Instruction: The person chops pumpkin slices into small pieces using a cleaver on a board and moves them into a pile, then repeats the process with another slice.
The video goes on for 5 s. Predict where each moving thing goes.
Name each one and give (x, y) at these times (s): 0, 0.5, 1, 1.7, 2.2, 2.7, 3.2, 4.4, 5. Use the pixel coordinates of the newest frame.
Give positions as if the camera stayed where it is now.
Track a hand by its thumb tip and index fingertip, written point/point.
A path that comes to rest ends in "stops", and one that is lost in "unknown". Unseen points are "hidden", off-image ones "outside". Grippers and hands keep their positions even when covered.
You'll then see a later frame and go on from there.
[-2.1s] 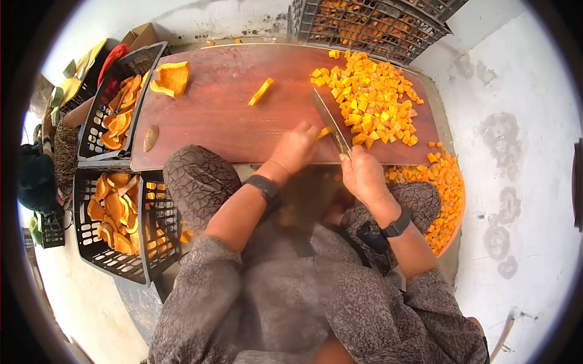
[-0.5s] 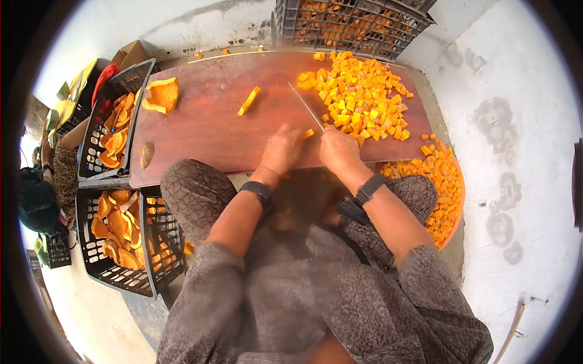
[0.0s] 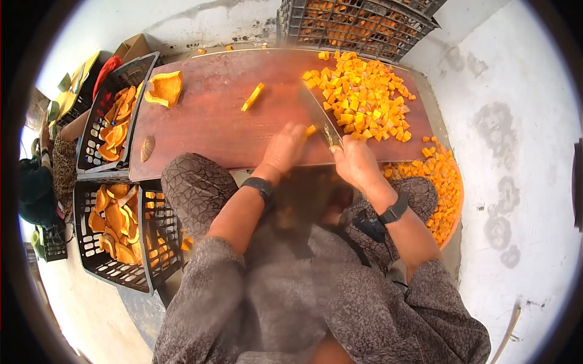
steel cleaver: (322, 116) (314, 111) (322, 115) (315, 101) (317, 120) (308, 120) (321, 98) (324, 120) (319, 105)
thin pumpkin strip: (252, 96) (252, 96) (252, 96) (252, 96) (252, 96) (252, 96) (252, 96) (310, 132) (309, 131)
left hand: (302, 138)/(303, 130) (304, 139)/(306, 134) (302, 140)/(302, 136) (302, 142)/(303, 137) (301, 140)/(302, 133) (301, 140)/(303, 133) (299, 127)/(300, 119) (301, 141)/(303, 130) (299, 139)/(304, 129)
right hand: (334, 149)/(343, 149) (325, 137)/(334, 139) (332, 144)/(342, 146) (324, 129)/(333, 130) (329, 152)/(339, 152) (321, 149)/(330, 150) (332, 131)/(342, 130) (338, 153)/(349, 155) (329, 133)/(336, 136)

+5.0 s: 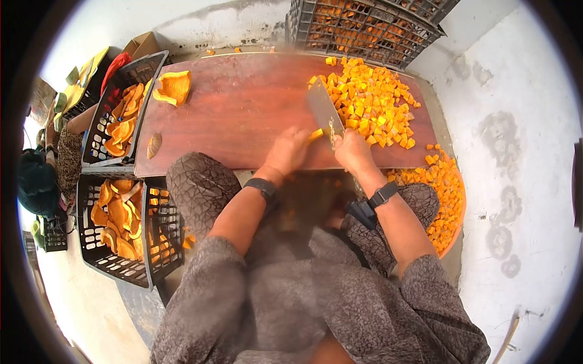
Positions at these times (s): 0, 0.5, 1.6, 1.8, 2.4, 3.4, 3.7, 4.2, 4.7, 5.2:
steel cleaver: (325, 110) (326, 119) (322, 122) (323, 109) (324, 127) (319, 123) (324, 110) (320, 131) (311, 124) (328, 108)
right hand: (333, 138)/(341, 141) (339, 150)/(349, 152) (335, 156)/(339, 157) (330, 140)/(338, 140) (337, 160)/(347, 161) (333, 155)/(337, 155) (332, 140)/(340, 140) (334, 163)/(344, 164) (326, 156)/(330, 158) (335, 142)/(336, 140)

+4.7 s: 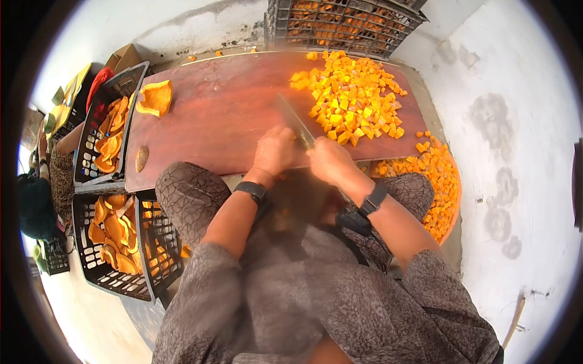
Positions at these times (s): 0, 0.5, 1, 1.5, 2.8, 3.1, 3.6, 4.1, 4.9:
steel cleaver: (295, 122) (311, 104) (302, 127) (330, 107) (296, 125) (306, 129) (304, 129) (299, 127) (312, 127)
curved pumpkin slab: (155, 98) (155, 98) (155, 98) (155, 98) (198, 112) (227, 127) (225, 110) (230, 109) (253, 123)
left hand: (290, 142)/(292, 137) (288, 140)/(289, 135) (274, 128)/(273, 114) (218, 93)/(215, 86) (185, 103)/(195, 101) (218, 111)/(225, 115) (211, 112)/(194, 99) (216, 113)/(209, 114) (240, 114)/(228, 110)
right hand: (313, 154)/(317, 155) (321, 139)/(322, 136) (321, 154)/(326, 158) (343, 130)/(347, 133) (314, 152)/(324, 154) (319, 157)/(325, 160) (318, 158)/(326, 160) (313, 160)/(322, 161) (318, 159)/(327, 160)

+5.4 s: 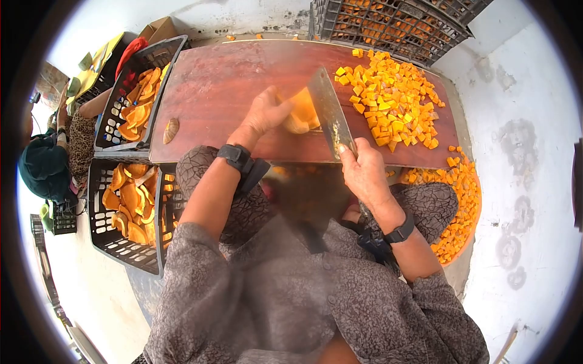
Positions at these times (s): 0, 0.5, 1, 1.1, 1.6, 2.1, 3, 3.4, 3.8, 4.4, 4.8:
steel cleaver: (331, 111) (322, 112) (310, 114) (310, 114) (309, 113) (307, 115) (311, 128) (311, 125) (304, 115) (311, 116) (324, 97)
curved pumpkin slab: (302, 111) (299, 115) (304, 121) (305, 120) (303, 122) (304, 124) (303, 124) (303, 124) (308, 125) (301, 126) (303, 107)
left hand: (292, 100)/(280, 96) (295, 102)/(281, 96) (295, 107)/(285, 105) (293, 107)/(285, 107) (285, 103)/(281, 105) (284, 111)/(278, 114) (295, 110)/(294, 107) (294, 104)/(300, 96) (289, 116)/(270, 101) (288, 118)/(277, 118) (297, 115)/(281, 95)
right hand: (341, 148)/(348, 150) (333, 149)/(341, 151) (325, 150)/(333, 152) (324, 150)/(332, 152) (322, 149)/(330, 153) (321, 154)/(331, 155) (324, 153)/(334, 151) (324, 150)/(333, 149) (323, 153)/(333, 152) (329, 153)/(337, 155) (338, 136)/(348, 141)

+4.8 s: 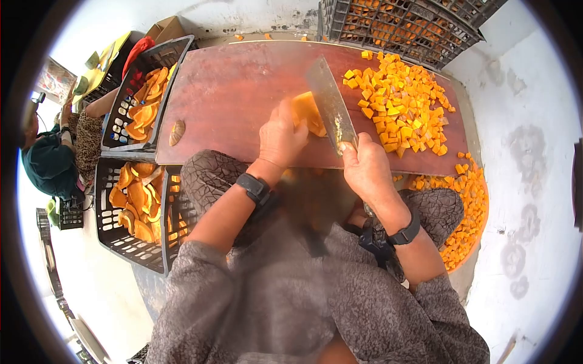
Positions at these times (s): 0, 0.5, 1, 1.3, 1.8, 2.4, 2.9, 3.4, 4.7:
steel cleaver: (331, 104) (328, 109) (332, 112) (336, 102) (333, 104) (331, 107) (329, 107) (327, 120) (336, 126)
curved pumpkin slab: (309, 113) (315, 122) (319, 124) (325, 127) (323, 126) (328, 122) (331, 121) (329, 125) (290, 120)
left hand: (304, 121)/(287, 100) (312, 133)/(298, 113) (312, 133)/(302, 121) (315, 131)/(310, 121) (315, 128)/(310, 119) (322, 128)/(317, 119) (320, 128)/(318, 116) (318, 131)/(315, 116) (306, 132)/(277, 101)
right hand: (344, 145)/(354, 150) (343, 150)/(352, 153) (348, 151)/(359, 154) (350, 138)/(360, 141) (341, 134)/(350, 143) (336, 146)/(340, 151) (327, 150)/(331, 153) (329, 158)/(331, 161) (343, 158)/(352, 159)

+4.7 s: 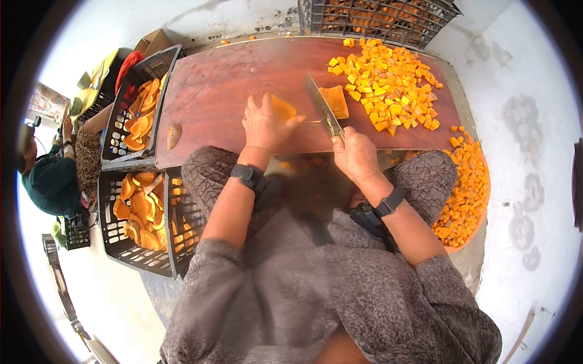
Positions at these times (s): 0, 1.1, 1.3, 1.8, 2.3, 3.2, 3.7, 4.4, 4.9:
steel cleaver: (324, 108) (400, 92) (395, 96) (371, 106) (368, 111) (365, 108) (362, 115) (358, 115) (350, 114)
curved pumpkin slab: (281, 109) (264, 100) stops
squarish cut pumpkin piece: (334, 102) (334, 100) (335, 101) (336, 103) (335, 104) (337, 102) (324, 116) stops
left hand: (296, 119)/(266, 92) (351, 124)/(337, 102) (336, 127)/(334, 106) (339, 119)/(334, 111) (327, 147)/(324, 144) (341, 119)/(337, 102) (314, 136)/(317, 108) (325, 138)/(320, 106) (325, 134)/(318, 106)
right hand: (335, 138)/(344, 139) (401, 119)/(396, 124) (396, 122)/(391, 127) (373, 132)/(374, 138) (370, 134)/(370, 141) (368, 138)/(372, 143) (369, 142)/(376, 144) (370, 140)/(373, 140) (363, 137)/(370, 140)

